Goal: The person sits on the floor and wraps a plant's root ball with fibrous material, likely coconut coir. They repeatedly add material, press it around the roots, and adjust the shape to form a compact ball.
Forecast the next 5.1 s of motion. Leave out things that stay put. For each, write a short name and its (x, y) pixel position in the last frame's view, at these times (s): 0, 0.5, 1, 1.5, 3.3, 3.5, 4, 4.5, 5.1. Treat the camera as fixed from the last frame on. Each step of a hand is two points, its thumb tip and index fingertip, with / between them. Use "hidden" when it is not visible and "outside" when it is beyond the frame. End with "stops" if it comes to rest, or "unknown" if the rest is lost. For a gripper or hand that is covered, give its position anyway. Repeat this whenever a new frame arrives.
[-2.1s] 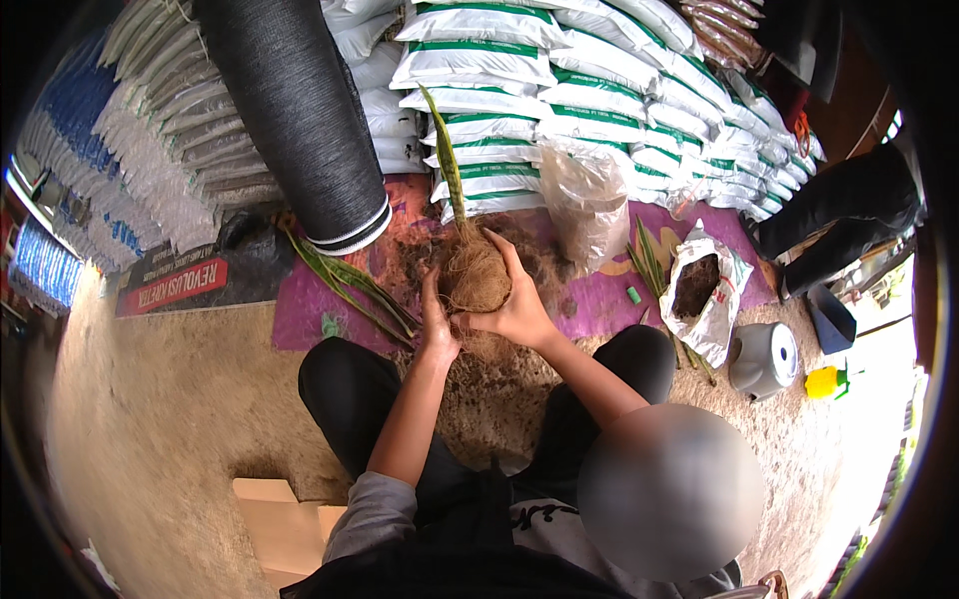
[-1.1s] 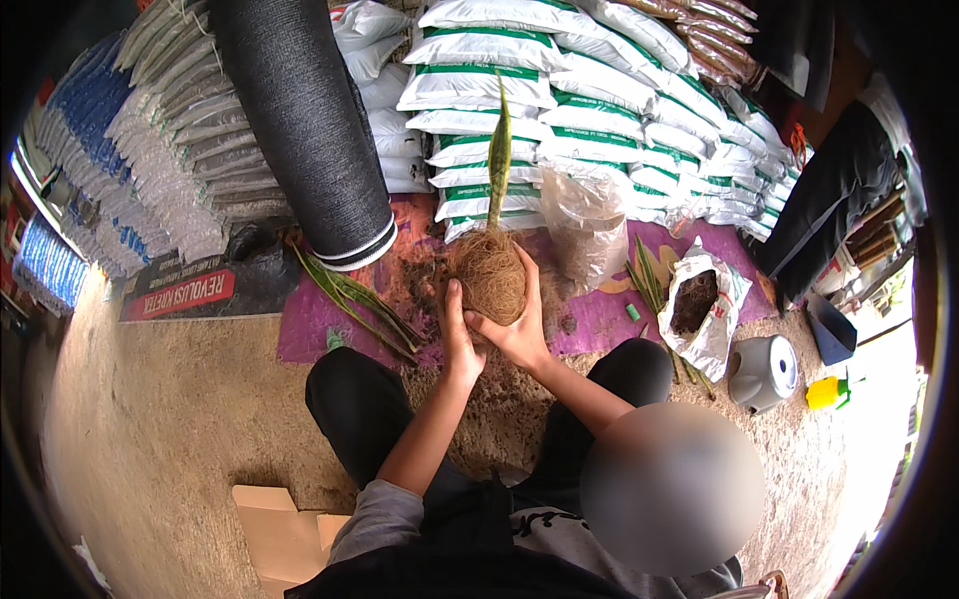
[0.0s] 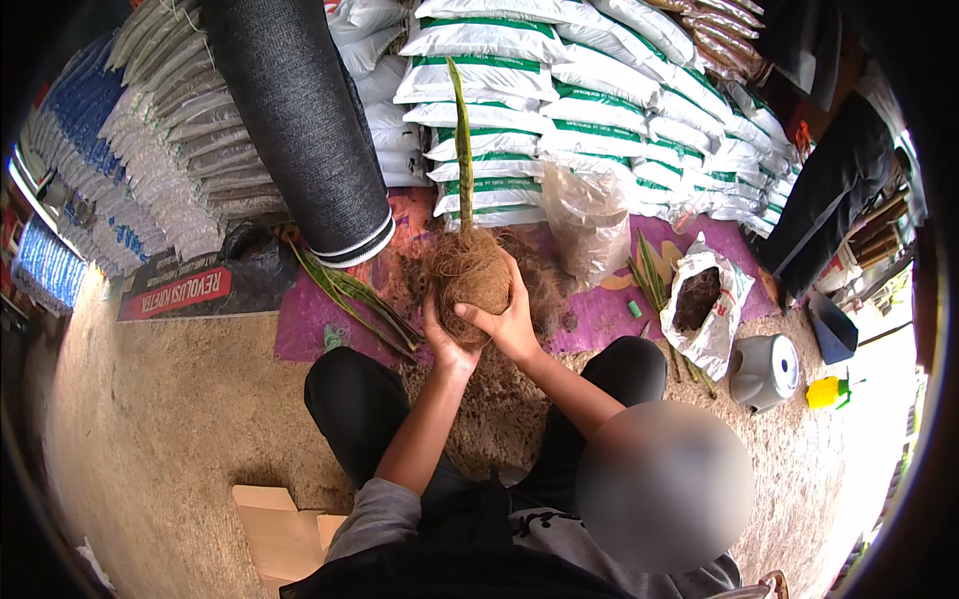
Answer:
snake plant with coir-wrapped root ball: (472, 280) (496, 264) (484, 291) (480, 293) (506, 329) (501, 328) (476, 301) (471, 298) (496, 298)
left hand: (425, 286)/(457, 265) (424, 270)/(406, 252) (460, 278)/(467, 264) (446, 283)/(470, 273) (500, 309)/(500, 302) (477, 296)/(486, 291) (446, 281)/(460, 277) (436, 280)/(445, 274) (491, 293)/(468, 261)
right hand: (457, 310)/(489, 246) (478, 287)/(502, 248) (470, 323)/(489, 266) (467, 328)/(495, 259) (517, 299)/(503, 284) (518, 291)/(511, 277) (481, 301)/(482, 257) (455, 315)/(467, 269) (478, 312)/(500, 272)

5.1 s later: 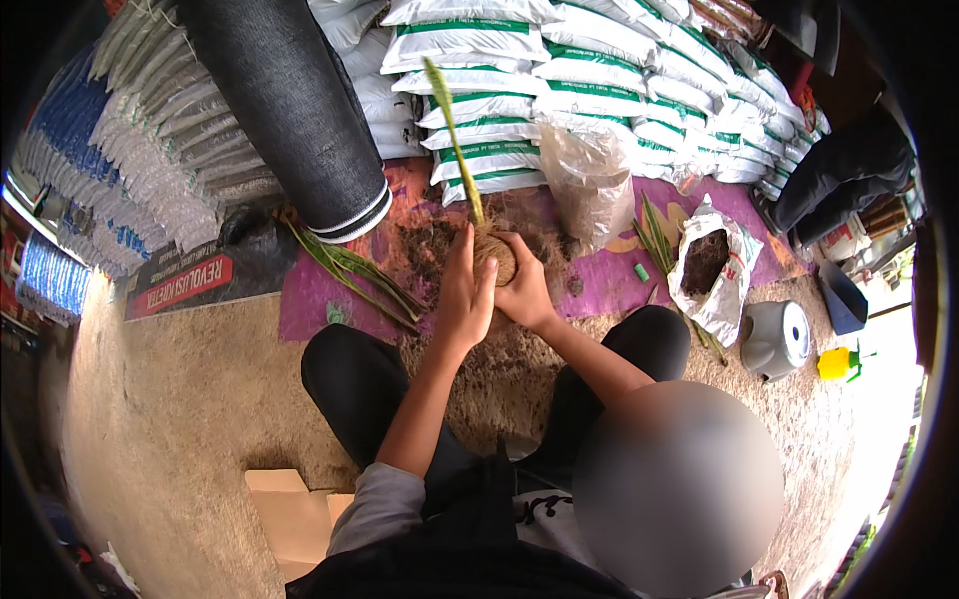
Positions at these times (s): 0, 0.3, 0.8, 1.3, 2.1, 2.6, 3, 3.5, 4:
snake plant with coir-wrapped root ball: (493, 262) (500, 262) (486, 271) (449, 254) (450, 263) (453, 263) (452, 254) (430, 258) (453, 260)
left hand: (487, 256)/(463, 224) (481, 250)/(478, 237) (462, 251)/(482, 246) (403, 244)/(432, 223) (400, 248)/(434, 224) (398, 247)/(434, 222) (411, 248)/(440, 228) (379, 248)/(418, 220) (417, 248)/(449, 230)
right hand: (475, 277)/(497, 235) (481, 286)/(498, 238) (482, 270)/(500, 223) (450, 294)/(481, 220) (478, 248)/(493, 216) (547, 207)/(530, 189) (442, 291)/(486, 226) (476, 285)/(482, 229) (452, 286)/(461, 218)

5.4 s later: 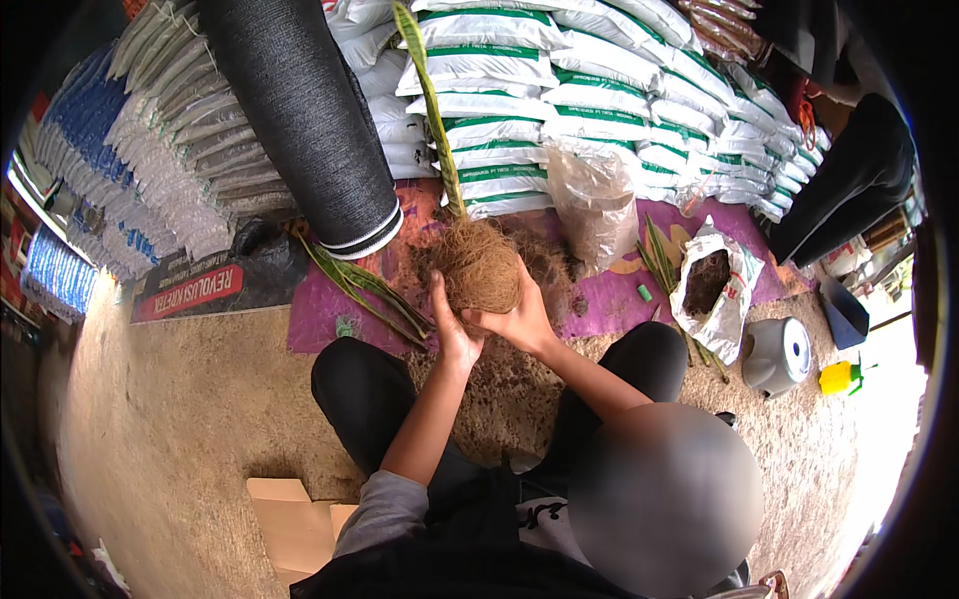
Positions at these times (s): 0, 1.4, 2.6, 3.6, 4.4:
snake plant with coir-wrapped root ball: (479, 270) (484, 267) (499, 289) (486, 287) (490, 282)
left hand: (428, 273)/(463, 254) (447, 271)/(468, 258) (468, 278)/(482, 263) (460, 272)/(470, 261) (461, 263)/(438, 241)
right hand: (468, 315)/(493, 253) (469, 303)/(495, 230) (483, 307)/(503, 245) (472, 292)/(482, 235) (475, 300)/(485, 252)

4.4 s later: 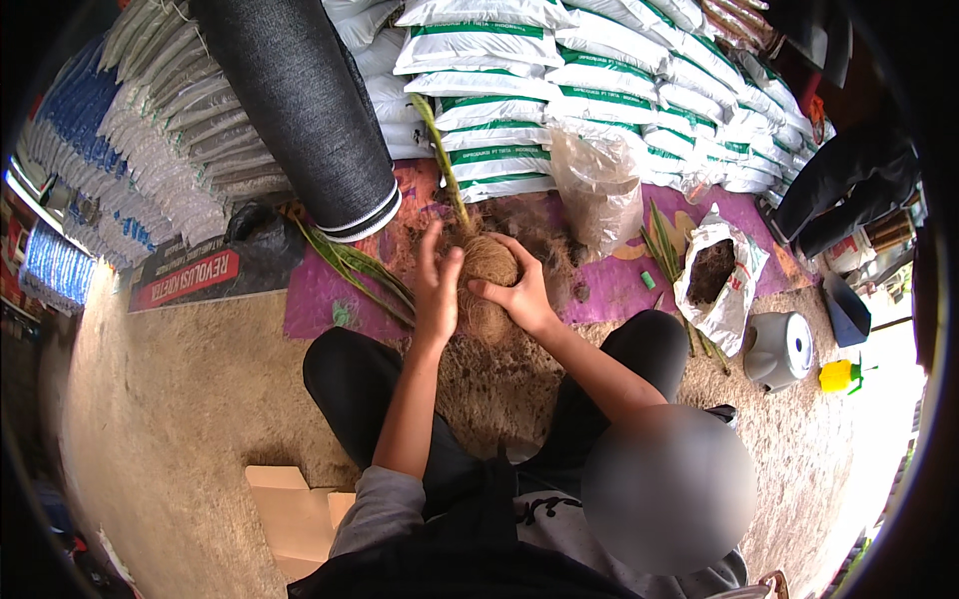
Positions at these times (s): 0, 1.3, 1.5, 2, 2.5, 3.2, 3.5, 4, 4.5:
snake plant with coir-wrapped root ball: (489, 270) (440, 264) (437, 266) (428, 266) (436, 265) (431, 266) (442, 264) (430, 264) (434, 270)
left hand: (458, 249)/(434, 226) (388, 253)/(424, 230) (392, 253)/(427, 232) (385, 257)/(417, 232) (382, 257)/(413, 230) (384, 261)/(415, 227) (402, 263)/(425, 237) (390, 263)/(420, 239) (381, 264)/(408, 235)
right hand: (472, 288)/(484, 238) (500, 250)/(497, 236) (479, 263)/(475, 251) (472, 293)/(469, 277) (527, 199)/(524, 189) (519, 233)/(500, 201) (460, 240)/(483, 204) (460, 302)/(461, 278) (508, 233)/(506, 229)

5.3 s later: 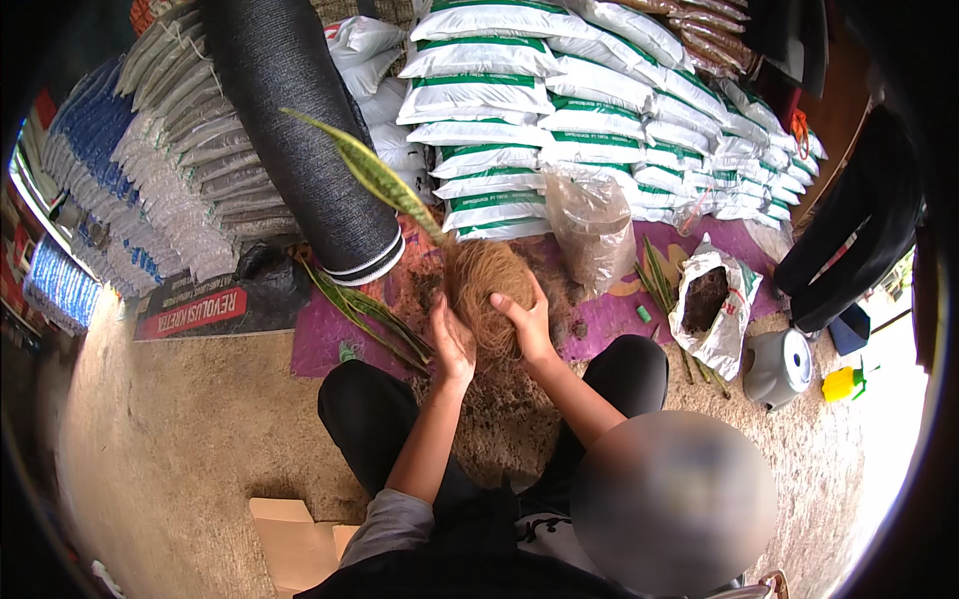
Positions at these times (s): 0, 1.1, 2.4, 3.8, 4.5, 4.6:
snake plant with coir-wrapped root ball: (489, 289) (475, 299) (489, 305) stops
left hand: (432, 299)/(447, 270) (428, 299)/(462, 278) (439, 295)/(478, 282) (450, 299)/(465, 292) stops
right hand: (491, 296)/(510, 262) (485, 329)/(509, 283) (477, 359)/(512, 276) (613, 226)/(615, 226) (614, 242)/(610, 232) (616, 236)/(614, 230)

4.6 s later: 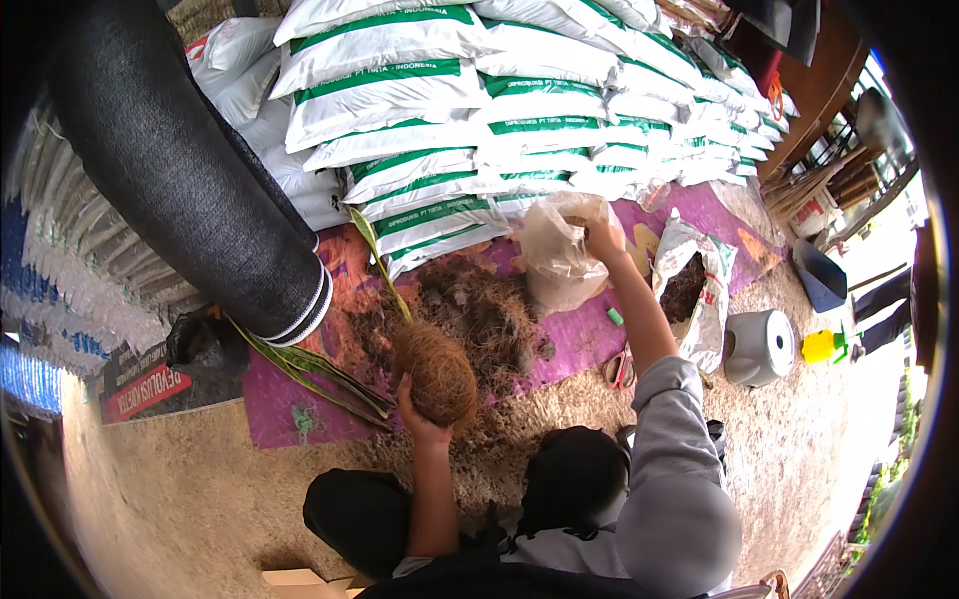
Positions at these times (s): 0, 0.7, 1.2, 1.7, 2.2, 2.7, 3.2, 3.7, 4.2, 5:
snake plant with coir-wrapped root ball: (436, 374) (439, 368) (430, 386) (421, 405) (422, 423) (450, 386) (440, 406) (440, 405) (451, 405) (413, 399)
tuft of brown coir fiber: (577, 223) (625, 175) (482, 346) (460, 439) hidden hidden hidden hidden hidden hidden
left hand: (398, 377)/(418, 354) (398, 371)/(420, 343) (383, 389)/(414, 353) (366, 408)/(396, 369) (372, 427)/(400, 381) (420, 399)/(420, 371) (452, 412)/(431, 362) (426, 417)/(430, 378) (429, 428)/(407, 369) (388, 410)/(390, 373)
right hand: (584, 234)/(580, 224) (624, 156)/(619, 158) (501, 360)/(496, 329) (487, 463)/(479, 414) (440, 447)/(442, 400) (508, 409)/(528, 371) (462, 449)/(451, 392) (448, 438)/(457, 362) (452, 439)/(475, 362) (474, 462)/(507, 348)

